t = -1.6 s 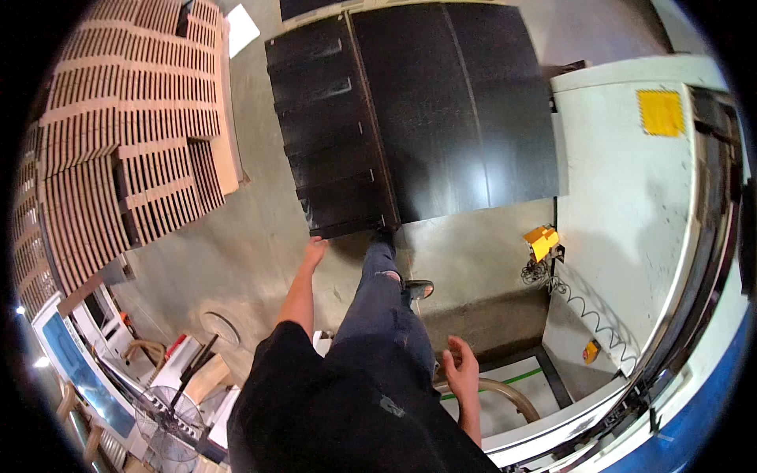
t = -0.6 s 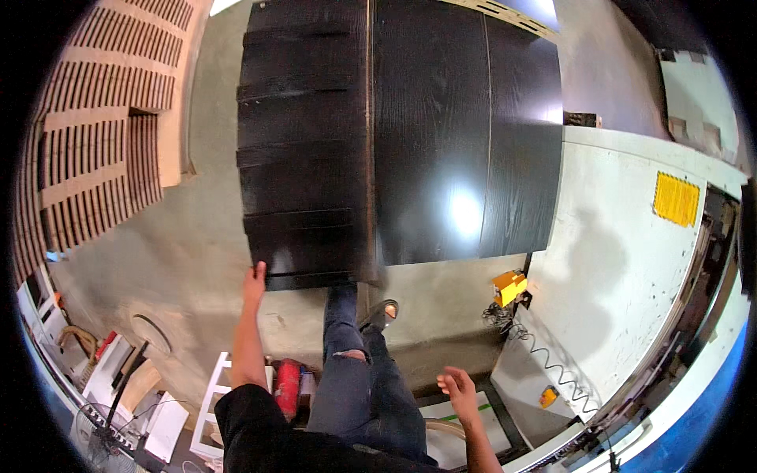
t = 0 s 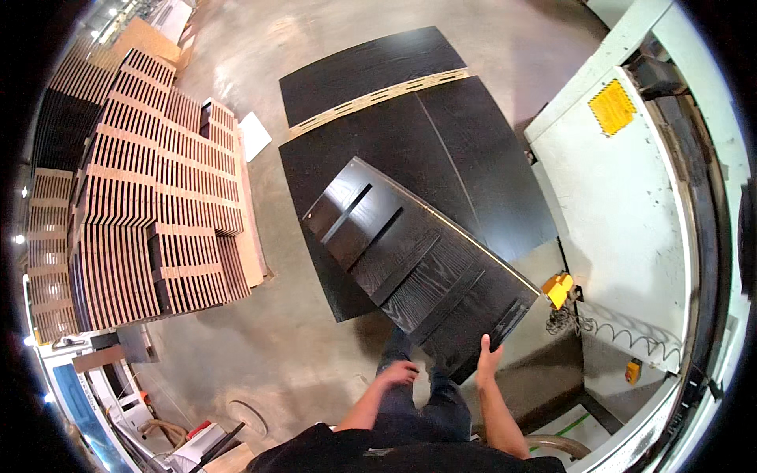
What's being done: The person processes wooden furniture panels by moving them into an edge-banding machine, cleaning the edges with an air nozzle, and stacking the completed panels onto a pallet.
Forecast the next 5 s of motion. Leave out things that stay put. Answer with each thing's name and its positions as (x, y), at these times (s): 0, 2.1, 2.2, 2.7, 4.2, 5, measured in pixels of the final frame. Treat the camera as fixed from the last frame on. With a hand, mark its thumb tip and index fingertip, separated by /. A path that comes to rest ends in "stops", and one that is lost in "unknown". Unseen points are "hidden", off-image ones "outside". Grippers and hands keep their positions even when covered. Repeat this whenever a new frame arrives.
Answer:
large black panel with cross battens: (414, 267) outside outside (612, 461) (620, 451) (619, 456)
left hand: (417, 369)/(421, 370) (593, 445)/(591, 432) (620, 432)/(627, 417) (618, 434)/(640, 406) (646, 414)/(662, 396) (645, 412)/(664, 392)
right hand: (485, 334)/(501, 342) outside outside outside outside outside

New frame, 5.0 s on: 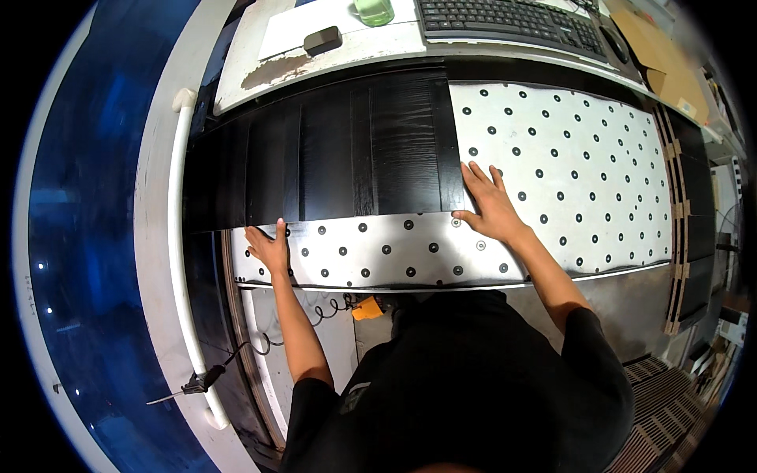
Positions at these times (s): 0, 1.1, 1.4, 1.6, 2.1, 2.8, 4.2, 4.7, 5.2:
large black panels with cross battens: (693, 213) (693, 213) (693, 213) (693, 213) (693, 213) (693, 213) (693, 213) (687, 244) (687, 259)
left hand: (282, 220)/(248, 227) (281, 224)/(247, 229) (280, 227)/(246, 231) (280, 226)/(247, 230) (284, 216)/(253, 223) (292, 223)/(266, 222) (633, 205)/(631, 181) (694, 187)/(690, 160) (697, 190)/(693, 162)
right hand: (456, 216)/(466, 165) (457, 219)/(466, 175) (458, 221)/(465, 178) (457, 220)/(466, 178) (457, 207)/(466, 168) (474, 244)/(479, 222) (651, 347)/(639, 333) (685, 316)/(666, 305) (683, 334)/(666, 322)

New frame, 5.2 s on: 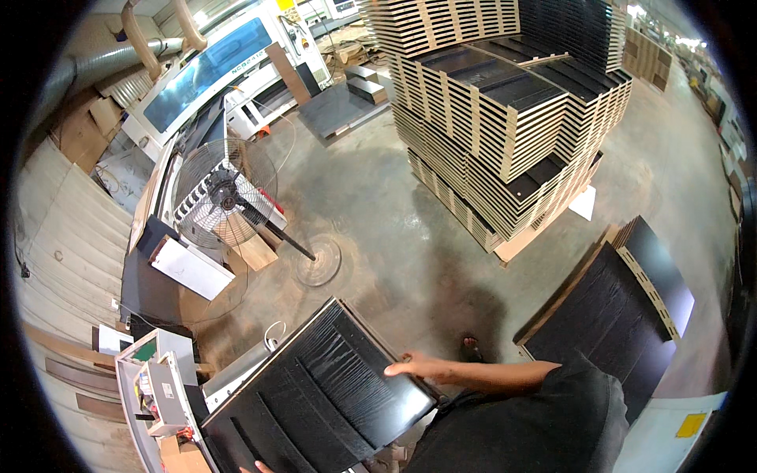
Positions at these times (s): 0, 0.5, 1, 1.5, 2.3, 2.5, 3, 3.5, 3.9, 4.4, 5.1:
large black panels with cross battens: (313, 402) (364, 378) (372, 392) (410, 328) (461, 154) (454, 128) (450, 90) (453, 82) (455, 69) (454, 67) (470, 65)
left hand: (258, 462)/(243, 469) (244, 472)/outside (240, 437)/(240, 443) (236, 371)/(248, 381) (295, 217)/(303, 235) (289, 185)/(299, 198) (304, 132)/(312, 148) (322, 108)/(324, 127) (331, 92)/(326, 113) (349, 82)/(347, 100) (385, 82)/(387, 94)
right hand: (386, 373)/(393, 369) (467, 304)/(463, 315) (476, 310)/(478, 327) (523, 249)/(518, 263) (576, 93)/(574, 115) (560, 71)/(562, 95) (535, 42)/(541, 60) (525, 45)/(541, 56) (538, 51)/(553, 52) (537, 58)/(552, 70) (554, 53)/(553, 55)

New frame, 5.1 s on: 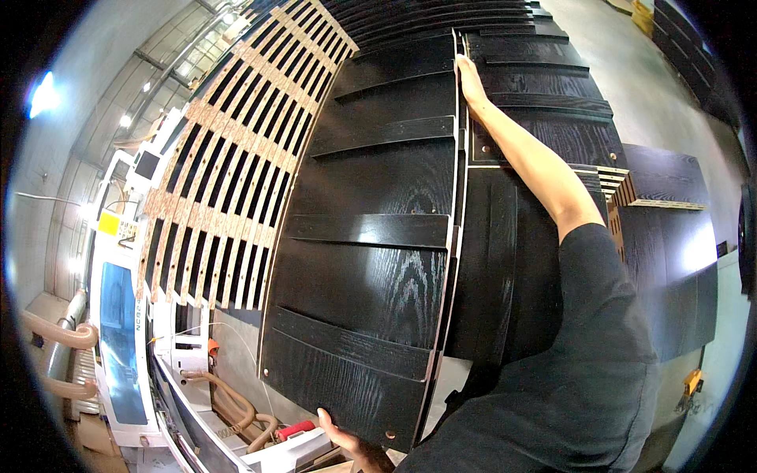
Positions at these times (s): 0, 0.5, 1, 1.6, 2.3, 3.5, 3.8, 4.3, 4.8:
large black panels with cross battens: (373, 222) (371, 189) (382, 169) (380, 158) (382, 154) (365, 173) (362, 173) (355, 183) (363, 202)
left hand: (319, 416)/(328, 395) (317, 381)/(327, 371) (316, 357)/(324, 351) (320, 343)/(330, 330) (366, 347)/(311, 352) (300, 334)/(276, 318) (301, 331)/(280, 314) (304, 323)/(285, 310) (309, 353)/(291, 335)
right hand: (459, 56)/(451, 57) (460, 42)/(448, 41) (454, 39)/(451, 31) (441, 38)/(457, 47) (447, 36)/(449, 49) (452, 98)/(461, 108) (459, 125)/(458, 131) (447, 148)/(455, 151) (454, 173)/(452, 141)

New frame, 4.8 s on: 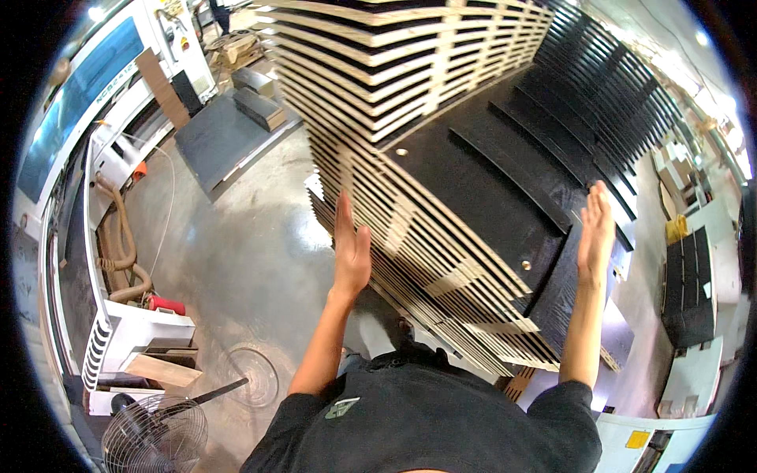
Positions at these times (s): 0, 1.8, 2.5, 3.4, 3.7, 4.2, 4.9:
yellow air blow gun: hidden (101, 128) (101, 128) (101, 128) (105, 127) (84, 144) (107, 125)
left hand: (362, 228)/(344, 199) (136, 214)/(135, 216) (125, 162)/(125, 166) (87, 179)/(78, 184) (87, 179)/(79, 184) (75, 178)/(70, 184) (73, 192)/(67, 200)
right hand: (600, 199)/(594, 184) (242, 213)/(247, 213) (152, 125)/(153, 128) (114, 127)/(114, 122) (108, 131)/(110, 128) (88, 148)/(90, 148) (110, 128)/(111, 125)

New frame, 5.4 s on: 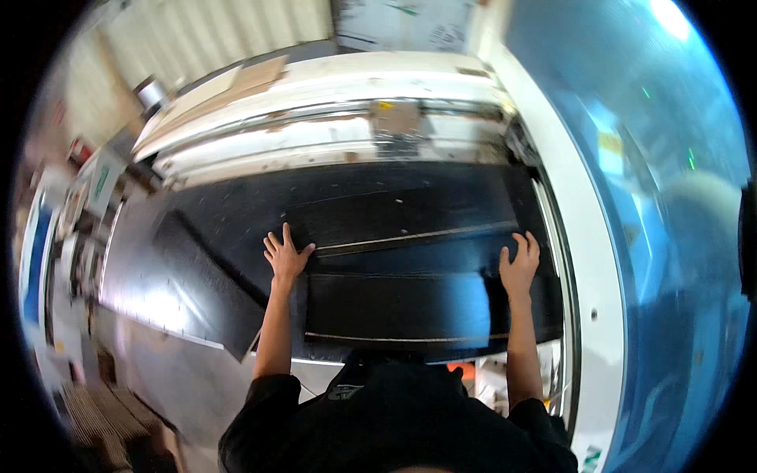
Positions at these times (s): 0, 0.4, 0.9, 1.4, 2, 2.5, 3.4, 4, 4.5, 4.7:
narrow black wooden plank: (405, 218) (394, 211) (349, 255) (231, 287) (208, 291) (215, 282) (207, 277) stops
narrow black wooden plank: (426, 307) (426, 307) (426, 307) (426, 307) (426, 307) (429, 309) (451, 181) (462, 179) stops
left hand: (312, 247)/(289, 223) (309, 245)/(294, 231) (241, 272)/(231, 272) (239, 294)/(210, 294) (217, 291)/(196, 296) (217, 283)/(198, 287) (370, 208)/(371, 191) (397, 200)/(392, 177) (398, 201)/(378, 176) (398, 202)/(378, 178)
right hand: (506, 250)/(518, 236) (505, 208)/(520, 204) (490, 230)/(502, 230) (332, 344)/(327, 343) (386, 315)/(383, 310) (456, 351)/(451, 331) (467, 204)/(478, 187) (492, 199)/(521, 192) unknown

